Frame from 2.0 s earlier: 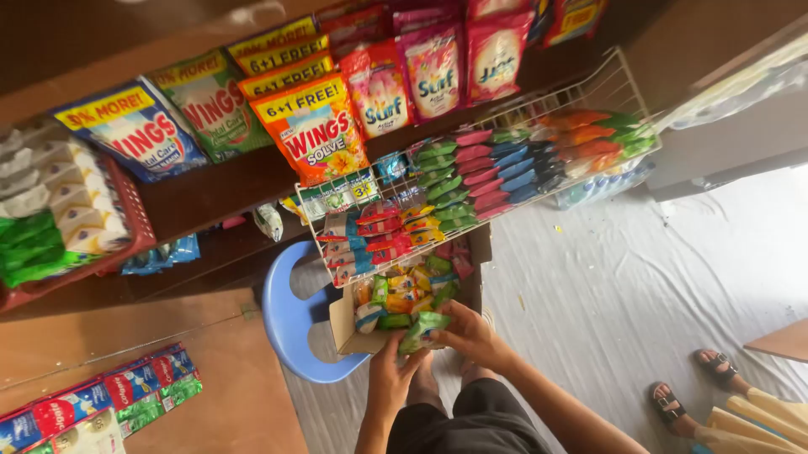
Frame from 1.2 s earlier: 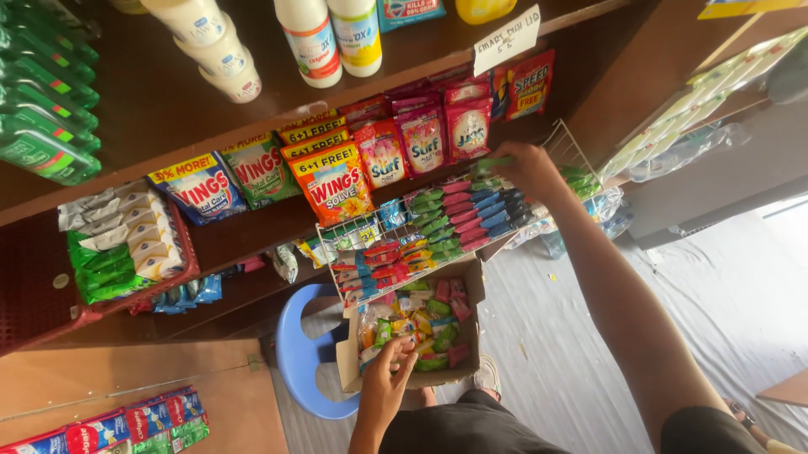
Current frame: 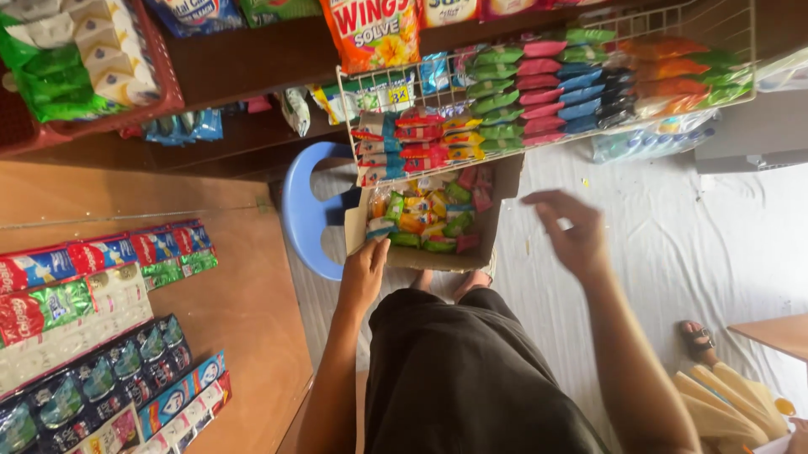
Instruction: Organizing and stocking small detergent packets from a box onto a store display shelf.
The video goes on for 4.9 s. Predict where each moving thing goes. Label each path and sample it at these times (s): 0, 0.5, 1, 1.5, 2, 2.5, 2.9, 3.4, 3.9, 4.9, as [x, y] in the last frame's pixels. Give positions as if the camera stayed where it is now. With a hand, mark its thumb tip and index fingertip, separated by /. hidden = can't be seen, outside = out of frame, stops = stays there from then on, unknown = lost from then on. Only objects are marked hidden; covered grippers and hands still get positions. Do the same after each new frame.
orange sachet: hidden hidden hidden hidden hidden [440, 232] [489, 243] [530, 221] [543, 213] [630, 42]
left hand: [387, 242]/[385, 246] [411, 260]/[404, 252] [423, 256]/[418, 246] [413, 235]/[414, 227] [416, 206]/[414, 192] [436, 231]/[433, 219] [485, 254]/[475, 233] [529, 217]/[528, 216] [558, 222]/[551, 231] [507, 221]/[514, 222]
right hand: [540, 206]/[536, 215] [469, 282]/[461, 268] [457, 283]/[455, 266] [459, 269]/[456, 259] [461, 265]/[459, 259] [482, 259]/[473, 259] [528, 252]/[512, 241] [601, 224]/[575, 221] [626, 202]/[619, 212] [683, 43]/[691, 31]

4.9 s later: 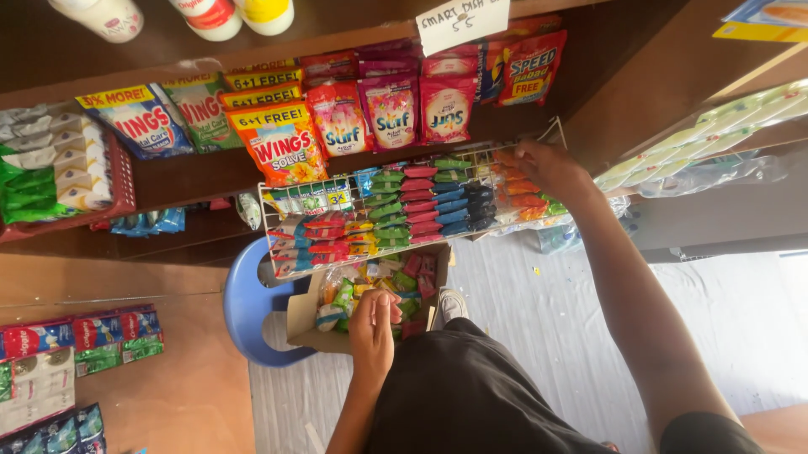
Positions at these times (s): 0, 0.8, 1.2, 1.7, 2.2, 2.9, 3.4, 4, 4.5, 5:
orange sachet: [509, 158] [525, 157] stops
white and blue soap packet with red edges: [330, 315] [330, 315] [330, 315] [330, 315] [330, 315] [330, 315] [334, 316] [341, 317] [342, 345] [331, 339]
left hand: [385, 296]/[393, 298] [338, 311]/[348, 317] [358, 318]/[359, 314] [357, 323]/[358, 323] [305, 330]/[296, 319] [320, 322]/[309, 309] [330, 301]/[323, 293] [344, 321]/[339, 320] [327, 365]/[318, 335] [314, 353]/[316, 333]
right hand: [517, 162]/[521, 155] [514, 216]/[513, 214] [425, 329]/[420, 325] [427, 327]/[422, 319] [409, 334]/[405, 325] [383, 339]/[376, 328] [394, 356]/[387, 343] [388, 356]/[382, 347] [358, 322]/[352, 329] [340, 320]/[336, 319]

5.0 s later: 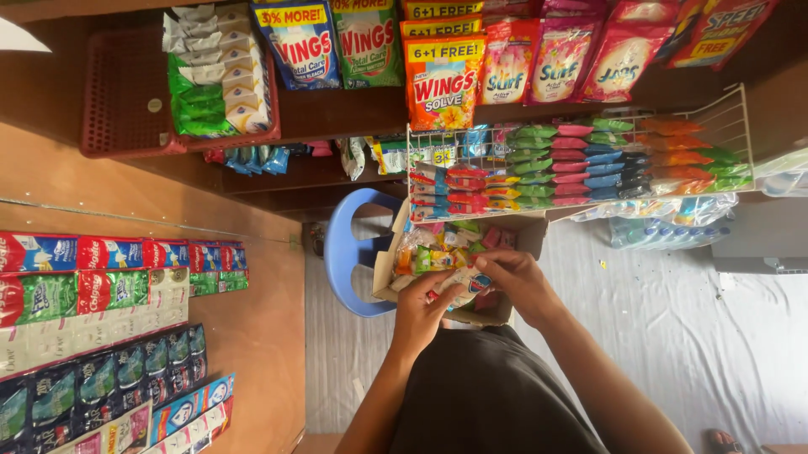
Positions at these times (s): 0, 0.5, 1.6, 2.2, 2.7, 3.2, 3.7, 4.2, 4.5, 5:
white and blue soap packet with red edges: [457, 282] [451, 272] [419, 166] stops
pink sachet: [486, 300] [486, 300] [486, 300] [486, 300] [486, 300] [486, 300] [486, 300] [488, 292] [489, 287] [492, 276]
left hand: [462, 290]/[459, 272] [439, 270]/[442, 258] [420, 178]/[417, 169] [421, 175]/[413, 178] [412, 262]/[414, 263] [446, 284]/[444, 281] [465, 275]/[458, 269] [487, 282]/[477, 284] [482, 282]/[476, 286] [485, 281]/[484, 278]
right hand: [480, 263]/[471, 262] [475, 249]/[462, 238] [419, 160]/[420, 162] [422, 152]/[419, 149] [498, 266]/[494, 255] [513, 291]/[509, 280] [522, 299]/[518, 284] [525, 301]/[520, 290] [527, 305]/[521, 296] [539, 300]/[529, 303]

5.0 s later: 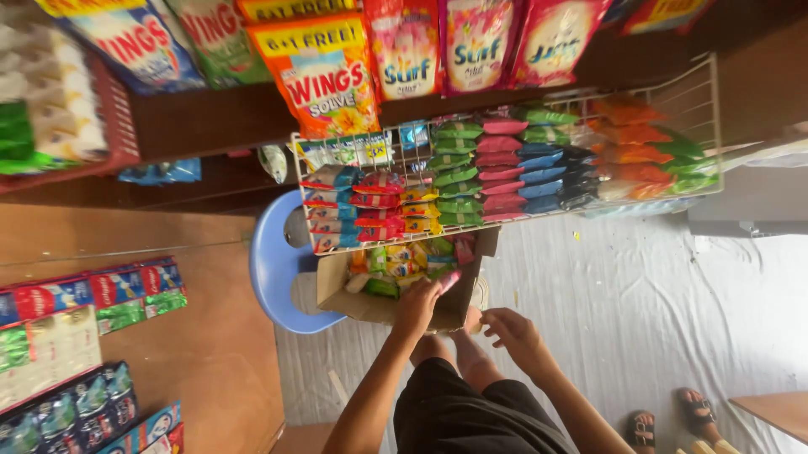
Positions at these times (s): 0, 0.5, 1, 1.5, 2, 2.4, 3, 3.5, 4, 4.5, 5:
pink sachet: [448, 281] [465, 314] [524, 107] [516, 104] [511, 107] [517, 110] stops
pink sachet: hidden hidden hidden hidden hidden hidden hidden hidden hidden [437, 286] [461, 313]
left hand: [437, 292]/[436, 288] [440, 361]/[442, 365] [421, 355]/[417, 348] [406, 354]/[401, 346] [406, 351]/[403, 344] [371, 339]/[366, 330] [375, 302]/[374, 299] [418, 242]/[411, 238] [410, 231]/[408, 231] [436, 290]/[439, 289] [416, 306]/[415, 306]
right hand: [491, 318]/[483, 319] [493, 320]/[479, 301] [534, 124]/[530, 99] [511, 118]/[516, 103] [502, 124]/[510, 104] [515, 136]/[522, 88] [527, 313]/[509, 298] [481, 318]/[472, 299] [485, 320]/[478, 308] [482, 322]/[483, 293] [456, 314]/[460, 304]

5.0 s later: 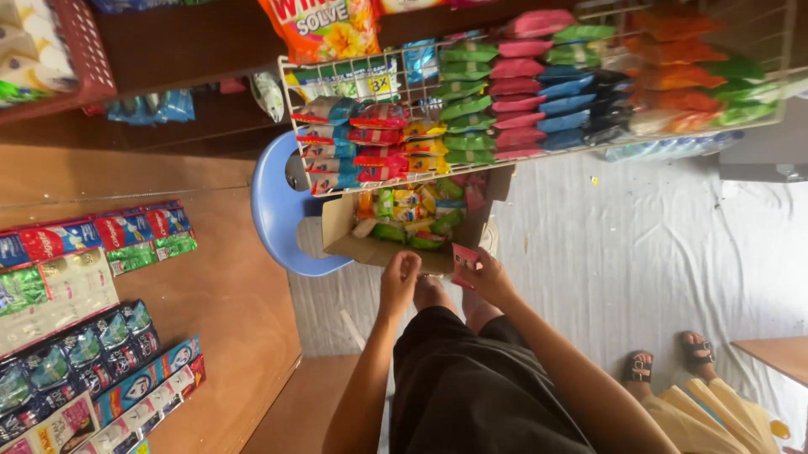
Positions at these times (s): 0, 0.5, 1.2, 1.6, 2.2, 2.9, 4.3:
pink sachet: [466, 265] [446, 233] [426, 212] stops
lime green sachet: hidden hidden [431, 236] [506, 290] outside hidden hidden
left hand: [417, 258]/[416, 258] [403, 213]/[388, 203] [427, 244]/[423, 242] [502, 306]/[505, 287] [504, 320]/[503, 295] [477, 321]/[475, 299] [453, 223]/[444, 209]
right hand: [459, 267]/[465, 256] [450, 239]/[463, 215] [470, 267]/[466, 244] [502, 299]/[497, 270] [742, 43]/outside [718, 52]/[696, 32] [512, 267]/[506, 256]

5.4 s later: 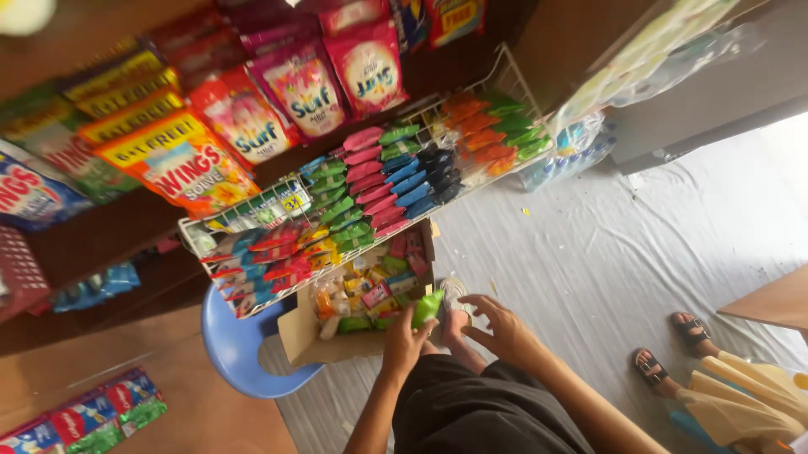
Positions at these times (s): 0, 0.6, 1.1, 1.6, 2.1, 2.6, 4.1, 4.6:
lime green sachet: [427, 309] [483, 257] [491, 76] [482, 90] [475, 91] [477, 89] hidden hidden
left hand: [435, 319]/[417, 303] [418, 354]/[400, 322] [390, 352]/[381, 334] [363, 350]/[352, 333] [366, 354]/[354, 337] [358, 355]/[347, 337] [359, 366]/[346, 347] [352, 380]/[341, 361]
right hand: [465, 328]/[462, 301] [501, 270]/[495, 240] [505, 68]/[489, 39] [497, 88]/[483, 78] [489, 86]/[476, 83] [487, 80]/[479, 58] [449, 121]/[457, 107] [457, 140]/[456, 130]

